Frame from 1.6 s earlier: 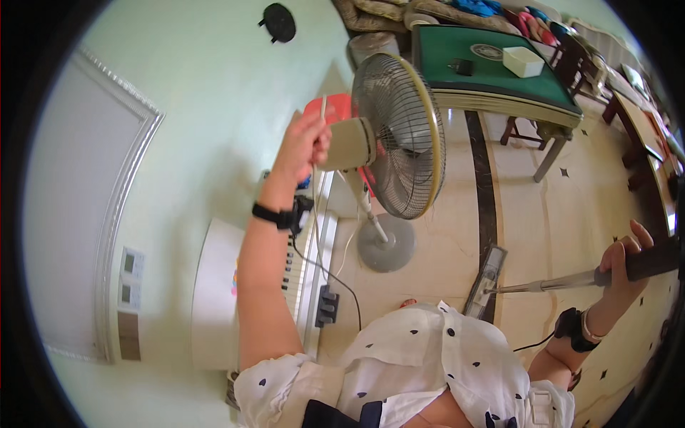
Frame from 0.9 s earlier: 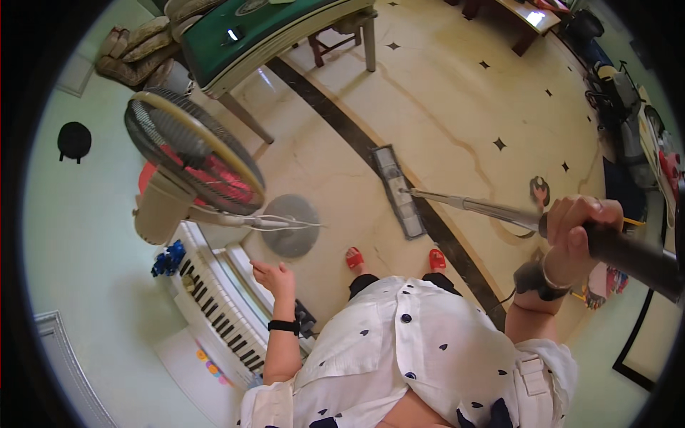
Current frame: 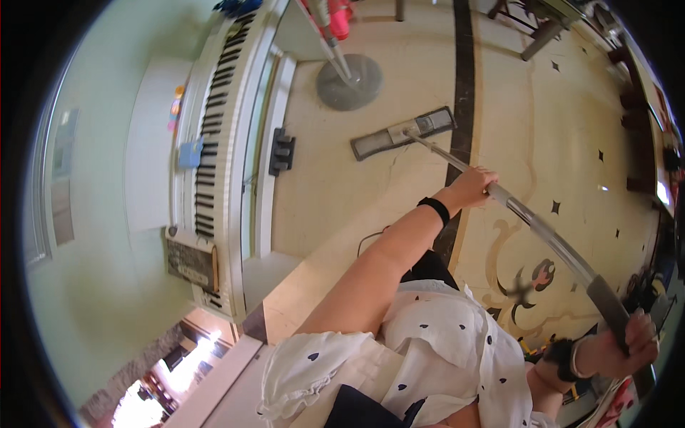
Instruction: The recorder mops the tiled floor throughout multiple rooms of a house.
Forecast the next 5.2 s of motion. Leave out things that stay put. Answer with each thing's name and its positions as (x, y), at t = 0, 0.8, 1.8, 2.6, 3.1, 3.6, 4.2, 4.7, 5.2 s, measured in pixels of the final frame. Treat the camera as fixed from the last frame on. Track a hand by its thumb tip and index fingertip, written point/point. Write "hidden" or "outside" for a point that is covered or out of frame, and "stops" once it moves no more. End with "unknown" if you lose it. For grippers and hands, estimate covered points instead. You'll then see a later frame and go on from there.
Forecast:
flat mop with metal pole: (501, 195) (359, 229) (480, 304) (364, 283) (489, 261) (478, 313) (508, 257) (615, 167) (607, 211)
left hand: (493, 197)/(495, 191) (370, 218)/(365, 218) (472, 259)/(467, 259) (365, 241)/(362, 240) (486, 232)/(485, 226) (482, 286)/(474, 282) (475, 242)/(472, 247) (607, 167)/(606, 164) (586, 210)/(586, 203)
right hand: (649, 358)/(635, 360) (557, 229)/(553, 253) unknown

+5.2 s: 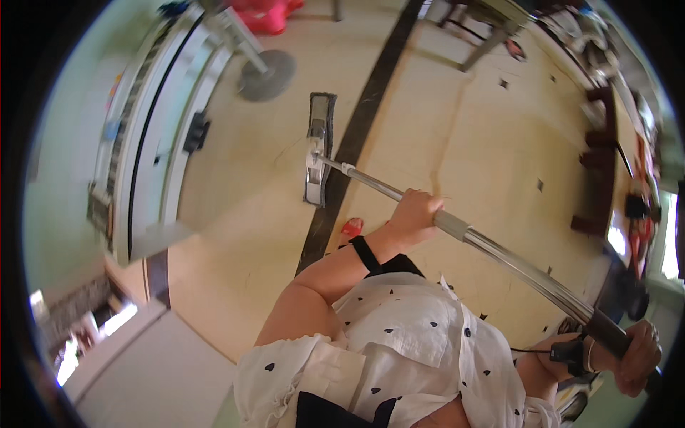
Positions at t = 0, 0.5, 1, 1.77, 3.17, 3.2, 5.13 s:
flat mop with metal pole: (454, 226) (245, 263) (307, 196) (491, 281) (513, 190) (512, 196) (501, 70)
left hand: (438, 223)/(437, 213) (273, 249)/(269, 255) (338, 183)/(333, 186) (473, 275)/(478, 275) (476, 184)/(478, 190) (475, 192)/(477, 198) (475, 110)/(483, 108)
right hand: (631, 391)/(638, 373) (280, 285)/(304, 270) (552, 231)/(566, 227) outside (580, 334)/(566, 340) (577, 349)/(562, 355) unknown

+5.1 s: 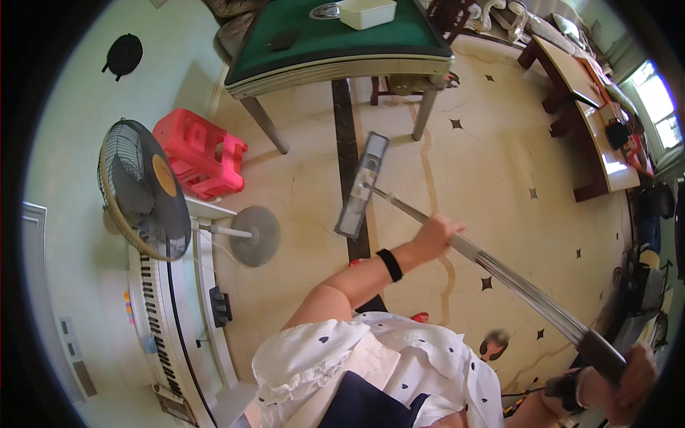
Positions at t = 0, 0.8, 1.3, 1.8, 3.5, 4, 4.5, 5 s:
flat mop with metal pole: (464, 246) (340, 148) (455, 238) (490, 321) (546, 253) (558, 153) (576, 209) (593, 284)
left hand: (452, 238)/(458, 233) (354, 166)/(358, 165) (447, 253)/(456, 255) (465, 321)/(469, 325) (544, 242)/(555, 247) (514, 156)/(522, 152) (543, 216)/(546, 215) (567, 291)/(571, 293)

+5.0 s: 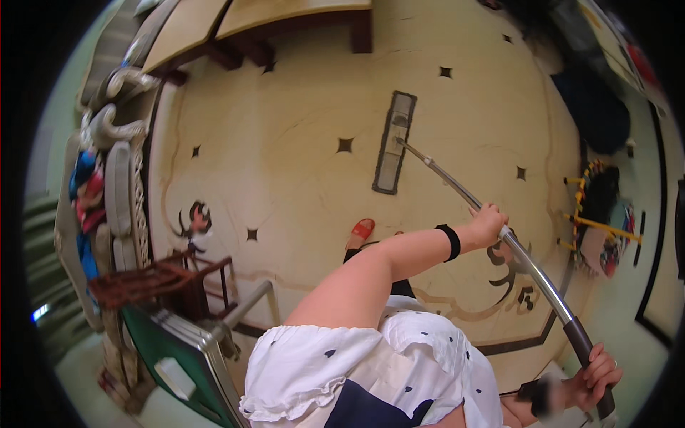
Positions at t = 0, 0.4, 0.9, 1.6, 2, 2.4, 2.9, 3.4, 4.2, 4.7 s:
flat mop with metal pole: (511, 240) (517, 258) (518, 152) (519, 99) (561, 102) (599, 132) (606, 181) (602, 189) (545, 266) (555, 245)
left hand: (494, 235)/(501, 227) (502, 249)/(511, 250) (492, 156)/(497, 156) (480, 115)/(482, 110) (514, 110)/(521, 104) (567, 143)/(576, 144) (577, 192)/(583, 198) (569, 190)/(571, 193) (510, 258)/(509, 262) (521, 239)/(524, 247)
right hand: (601, 381)/(598, 384) (547, 415)/(545, 417) (622, 282)/(619, 282) (631, 170)/(624, 177) (638, 154)/(634, 162) (658, 189)/(656, 199) (645, 211)/(640, 213) (643, 247)/(640, 245) (582, 382)/(576, 380) (613, 388)/(599, 399)

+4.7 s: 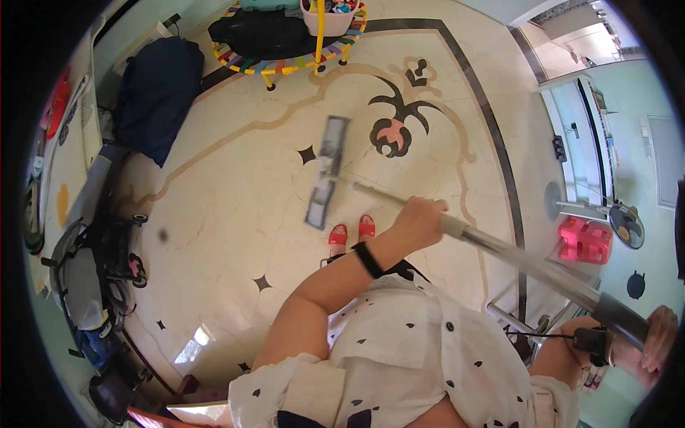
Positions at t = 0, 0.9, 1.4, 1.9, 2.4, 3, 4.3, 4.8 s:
flat mop with metal pole: (455, 227) (447, 204) (502, 189) (440, 306) (402, 302) (497, 199) (325, 115) (228, 7)
left hand: (435, 225)/(442, 214) (417, 202)/(419, 195) (492, 194)/(493, 187) (422, 279)/(416, 268) (385, 274)/(379, 268) (479, 183)/(479, 174) (342, 144)/(348, 127) (259, 47)/(263, 29)

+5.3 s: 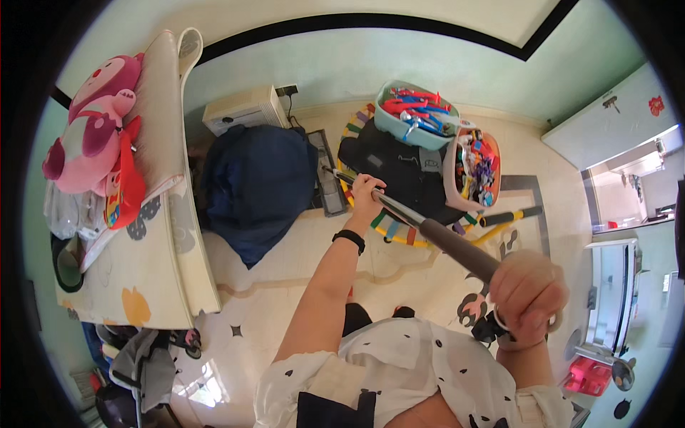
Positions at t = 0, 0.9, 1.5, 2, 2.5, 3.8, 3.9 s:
flat mop with metal pole: (385, 199) (344, 93) (291, 68) (300, 71) (369, 178) (351, 356) (350, 363)
left hand: (378, 190)/(380, 183) (367, 127)/(366, 124) (344, 108)/(336, 108) (345, 106)/(342, 106) (361, 175)/(357, 170) (351, 327)/(355, 328) (350, 332)/(355, 333)
right hand: (538, 314)/(534, 311) outside unknown

